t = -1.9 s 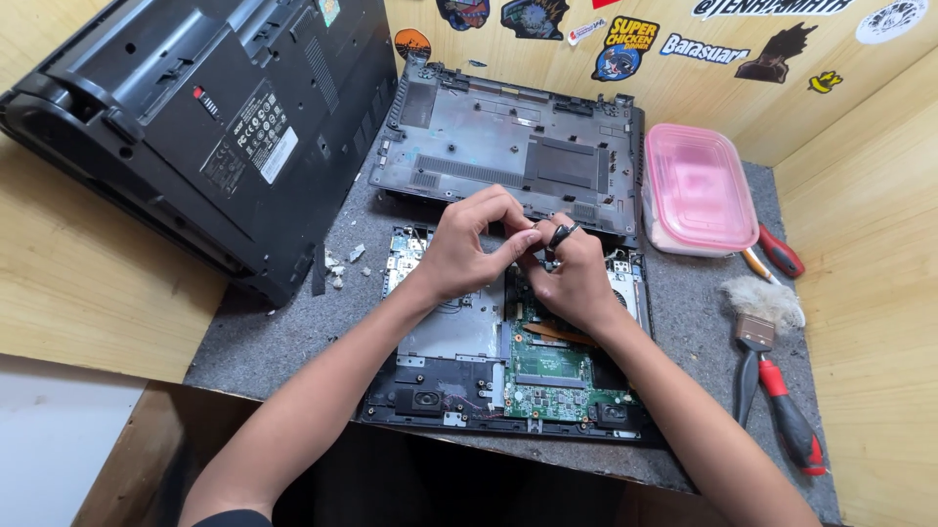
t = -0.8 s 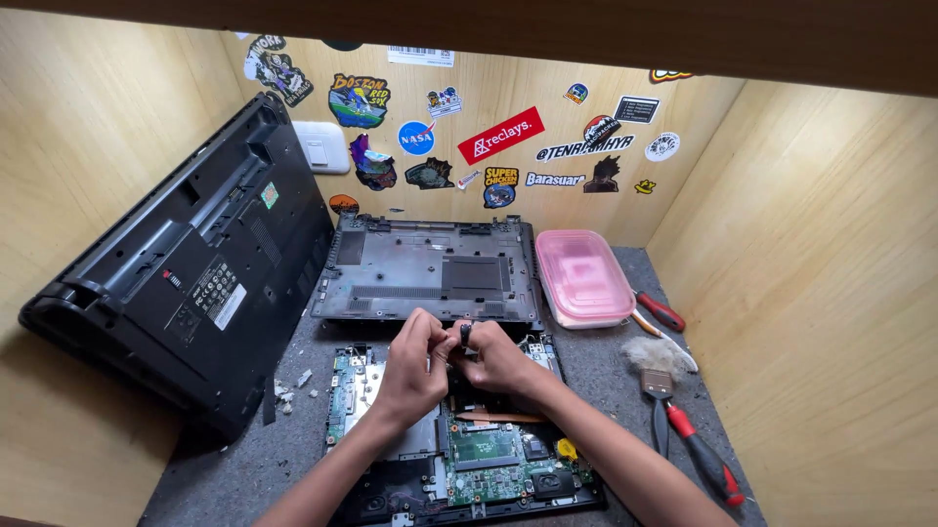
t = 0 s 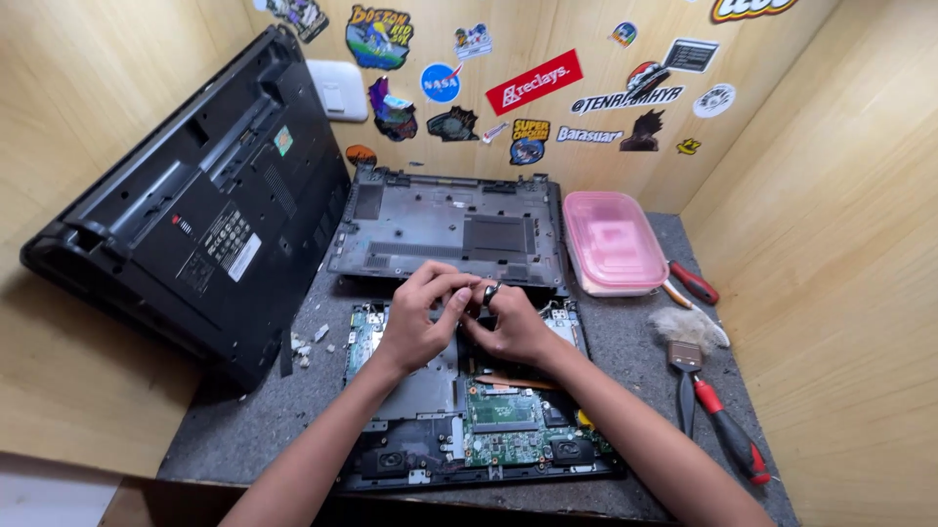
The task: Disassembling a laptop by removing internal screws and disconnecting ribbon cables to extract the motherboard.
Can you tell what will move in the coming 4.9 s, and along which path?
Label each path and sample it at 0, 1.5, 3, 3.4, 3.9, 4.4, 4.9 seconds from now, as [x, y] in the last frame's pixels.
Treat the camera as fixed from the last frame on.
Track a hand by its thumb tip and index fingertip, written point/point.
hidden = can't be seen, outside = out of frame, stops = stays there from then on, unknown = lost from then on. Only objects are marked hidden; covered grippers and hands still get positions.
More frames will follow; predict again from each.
small red precision screwdriver: [473, 300] [469, 290] [468, 301] [465, 300] [471, 293] [461, 291] [481, 279]
left hand: [468, 286]/[475, 282] [459, 289]/[462, 283] [438, 323]/[447, 321] [433, 320]/[447, 313] [468, 293]/[479, 268] [474, 296]/[461, 286] [451, 306]/[456, 298]
right hand: [457, 313]/[468, 318] [469, 297]/[462, 299] [463, 305]/[458, 301] [460, 307]/[454, 303] [470, 307]/[468, 312] [466, 311]/[462, 311] [474, 294]/[464, 285]

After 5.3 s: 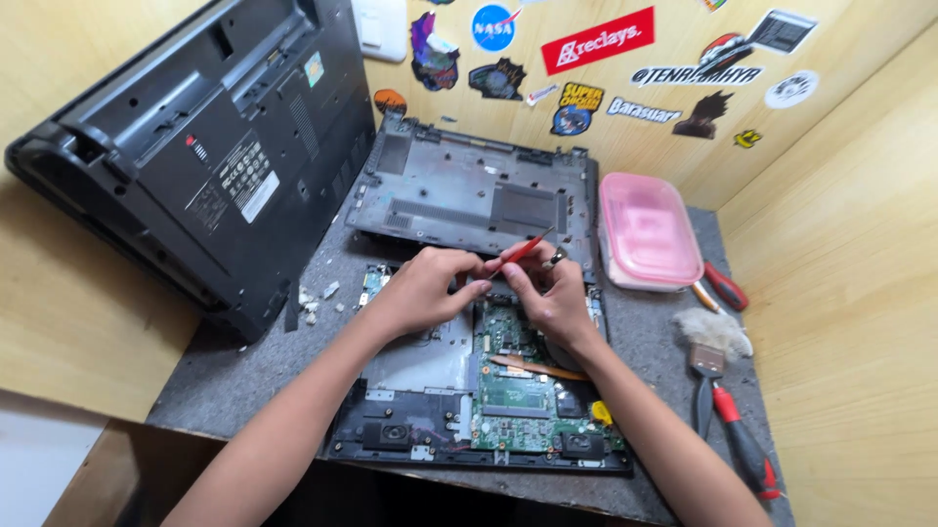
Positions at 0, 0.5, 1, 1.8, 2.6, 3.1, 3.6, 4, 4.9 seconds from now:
small red precision screwdriver: [520, 252] [523, 252] [518, 256] [507, 263] [570, 272] [558, 279] [557, 277] [558, 280] [564, 284]
left hand: [483, 284]/[486, 281] [467, 269]/[456, 283] [361, 286]/[365, 285] [285, 377]/[291, 368] [518, 294]/[520, 288] [511, 311]/[514, 301] [553, 273]/[565, 258] [564, 269]/[561, 271] [570, 277]/[543, 269]
right hand: [498, 265]/[494, 252] [505, 264]/[502, 255] [505, 270]/[502, 262] [501, 274]/[501, 270] [552, 286]/[554, 272] [545, 292]/[545, 282] [546, 299]/[548, 295] [540, 293]/[556, 297] [541, 298]/[546, 298]

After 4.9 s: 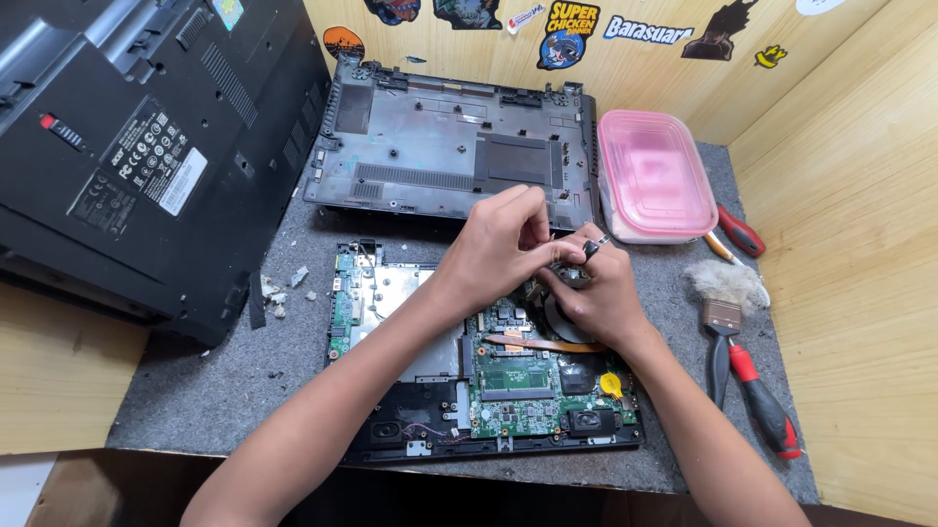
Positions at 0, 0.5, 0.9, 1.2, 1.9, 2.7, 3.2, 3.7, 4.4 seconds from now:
small red precision screwdriver: [566, 252] [554, 246] [552, 247] [548, 254] [555, 243] [568, 236] [585, 226] [647, 202] [621, 217]
left hand: [573, 246]/[542, 238] [555, 238]/[555, 235] [560, 238]/[558, 231] [549, 237]/[567, 242] [555, 246]/[564, 236] [539, 250]/[540, 234] [540, 264]/[541, 255] [449, 206]/[443, 209] [264, 380]/[264, 374]
right hand: [540, 267]/[546, 267] [535, 266]/[541, 262] [539, 265]/[545, 268] [539, 266]/[543, 264] [535, 265]/[541, 257] [555, 249]/[554, 233] [566, 233]/[566, 219] [632, 193]/[638, 194] [607, 221]/[614, 229]

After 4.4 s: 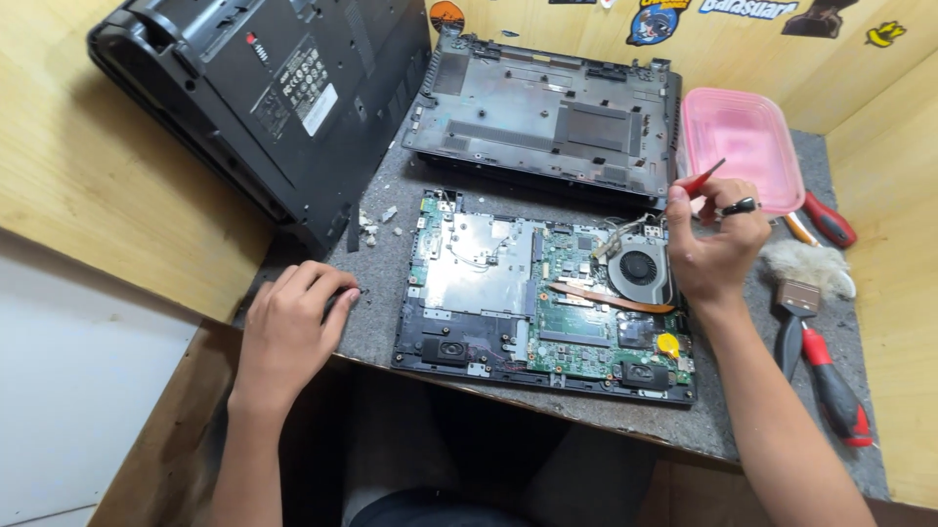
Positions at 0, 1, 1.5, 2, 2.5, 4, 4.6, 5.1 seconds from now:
small red precision screwdriver: [695, 184] [647, 207] [624, 225] [637, 218] [636, 220] [623, 227] [634, 211] [640, 206]
left hand: [353, 295]/[353, 291] [534, 260]/[540, 246] [592, 254]/[594, 237] [582, 262]/[597, 261] [583, 266]/[591, 262] [583, 225]/[580, 229] [569, 210]/[566, 209] [571, 200]/[573, 196]
right hand: [680, 188]/[687, 196] [629, 214]/[637, 207] [613, 236]/[616, 229] [626, 229]/[627, 222] [626, 232]/[625, 225] [620, 236]/[614, 231] [626, 220]/[627, 213] [629, 217]/[630, 210]

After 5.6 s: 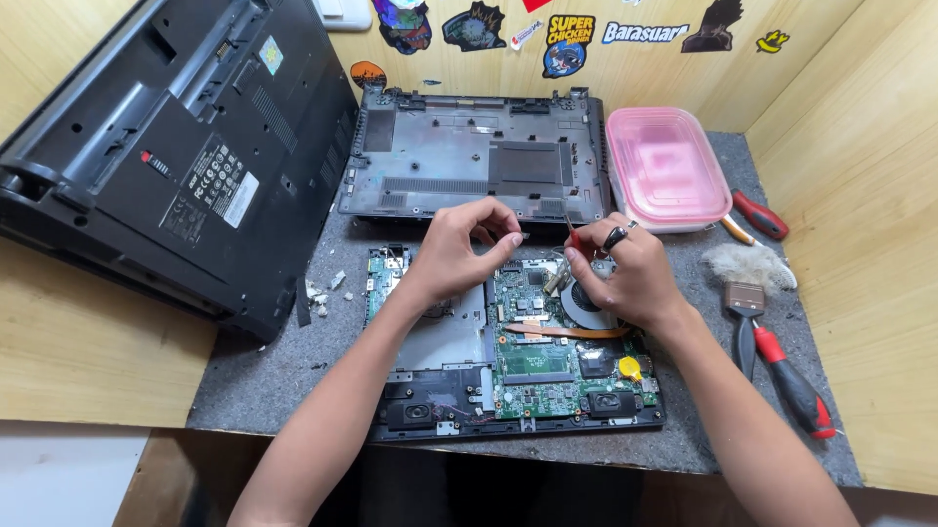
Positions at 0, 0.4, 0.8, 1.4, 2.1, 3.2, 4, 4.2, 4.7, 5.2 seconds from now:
small red precision screwdriver: [573, 239] [574, 235] [583, 231] [571, 251] [513, 354] [655, 354] [713, 379] [704, 379] [686, 380] [684, 382]
left hand: [516, 239]/[519, 232] [512, 231]/[523, 225] [518, 230]/[520, 233] [518, 239]/[521, 236] [518, 241]/[524, 238] [530, 260]/[533, 266] [519, 261]/[534, 257] [520, 254]/[528, 254] [503, 216]/[516, 213] [690, 381]/[709, 356]
right hand: [569, 248]/[573, 241] [565, 246]/[567, 240] [570, 242]/[569, 232] [550, 262]/[548, 247] [496, 373]/[497, 366] [634, 361]/[631, 360] [696, 373]/[686, 380] [684, 373]/[675, 380] [672, 375]/[663, 382] [676, 388]/[666, 391]

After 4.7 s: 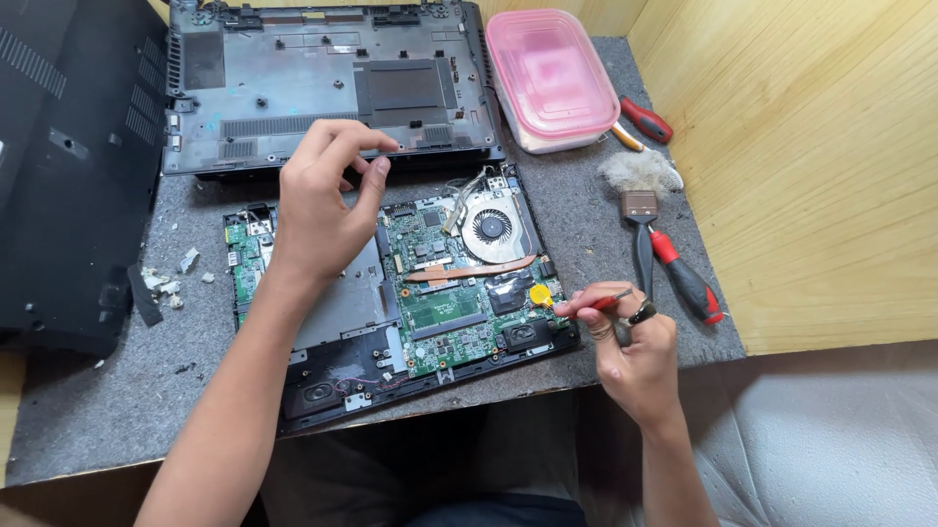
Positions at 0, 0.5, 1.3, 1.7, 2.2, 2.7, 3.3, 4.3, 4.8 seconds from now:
left hand: [380, 154]/[394, 149] [600, 304]/[616, 276] [627, 310]/[593, 301] [611, 299]/[611, 297] [607, 309]/[609, 310] [612, 314]/[621, 308] [602, 310]/[605, 310] [595, 307]/[614, 293] [603, 324]/[586, 311]
right hand: [584, 301]/[577, 310] [590, 311]/[581, 316] [577, 323]/[587, 324] [582, 315]/[572, 300] [578, 312]/[572, 315] [577, 315]/[573, 312] [572, 318]/[569, 316] [577, 318]/[573, 315] [566, 330]/[572, 323]

